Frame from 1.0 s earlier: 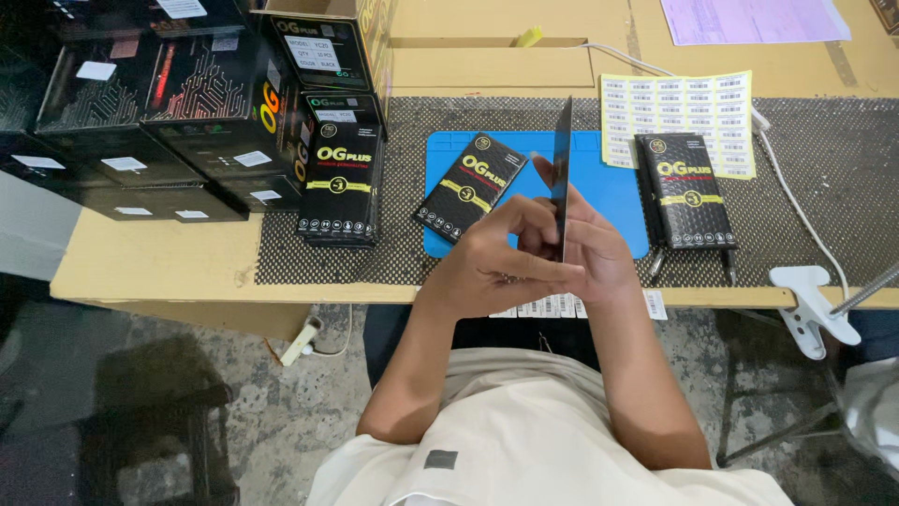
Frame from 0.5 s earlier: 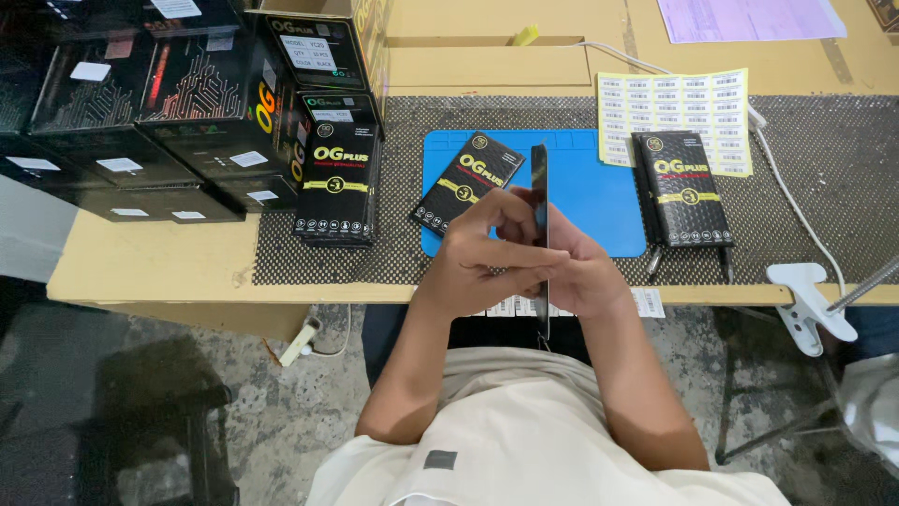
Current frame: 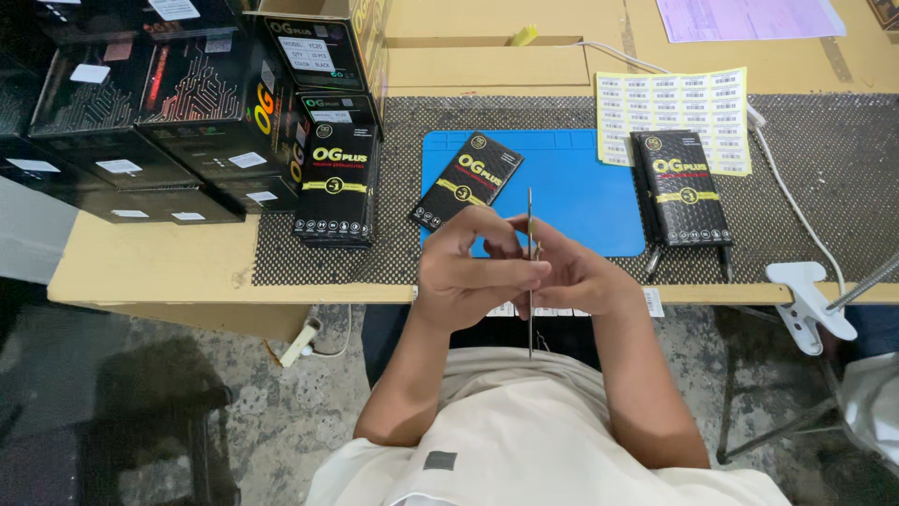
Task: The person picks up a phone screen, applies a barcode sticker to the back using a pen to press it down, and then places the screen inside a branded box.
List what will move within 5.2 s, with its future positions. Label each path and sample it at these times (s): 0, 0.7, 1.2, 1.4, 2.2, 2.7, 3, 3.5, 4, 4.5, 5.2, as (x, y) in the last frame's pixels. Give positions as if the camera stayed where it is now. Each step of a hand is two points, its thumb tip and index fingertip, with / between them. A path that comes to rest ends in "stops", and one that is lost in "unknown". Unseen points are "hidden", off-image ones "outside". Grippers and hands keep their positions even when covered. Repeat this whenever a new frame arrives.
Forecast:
black phone screen: (531, 271) (523, 274) (585, 166) (590, 176) (551, 145) (577, 126) (541, 134) (526, 118) (553, 157) (559, 181) (544, 188)
clear OG Plus protective film: hidden hidden hidden hidden (551, 145) (573, 133) (508, 170) (520, 238) (575, 234) (573, 264) (552, 270)
left hand: (539, 288)/(538, 281) (527, 283)/(524, 274) (536, 282)/(574, 261) (537, 251)/(580, 255) (478, 198)/(475, 177) (523, 210)/(533, 197) (499, 192)/(511, 205) (478, 196)/(486, 201) (500, 244)/(495, 214) (485, 249)/(485, 217) (464, 245)/(465, 221)
right hand: (534, 309)/(507, 226) (534, 314)/(519, 235) (575, 230)/(586, 154) (587, 211)/(619, 147) (648, 168)/(650, 149) (614, 113)/(611, 113) (506, 228)/(498, 219) (567, 309)/(572, 306) (681, 228)/(677, 228) (677, 268)/(676, 264) (655, 274)/(653, 270)

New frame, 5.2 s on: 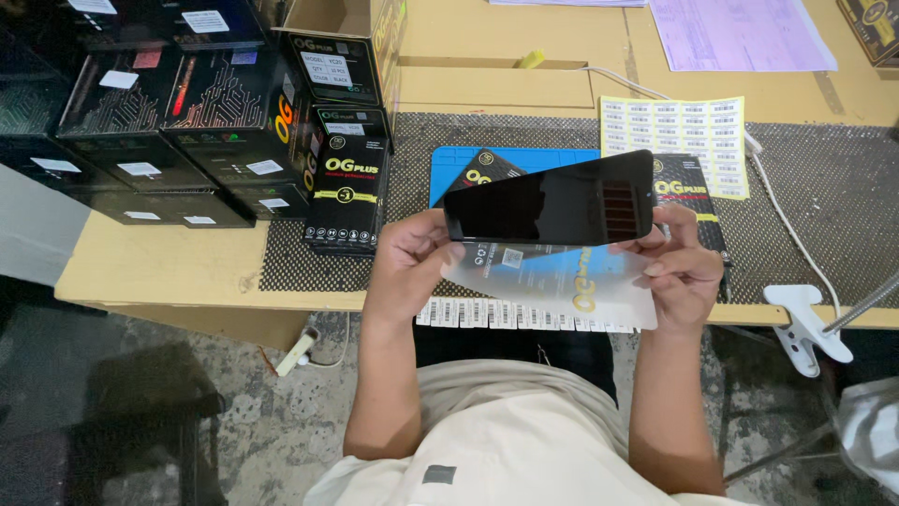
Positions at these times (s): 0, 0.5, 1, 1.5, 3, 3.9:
black phone screen: (549, 201) (547, 205) (554, 208) (565, 201) (522, 181) (520, 193)
clear OG Plus protective film: (555, 281) (549, 279) (557, 279) (568, 271) (525, 184) (525, 198)
left hand: (470, 254)/(472, 231) (468, 253)/(474, 224) (474, 253)/(480, 230) (482, 245)/(486, 225) (476, 210)/(489, 204) (474, 224)/(486, 224)
right hand: (655, 288)/(653, 284) (649, 285)/(644, 278) (654, 286)/(651, 279) (671, 275)/(664, 270) (593, 206)/(586, 215) (586, 207)/(587, 220)

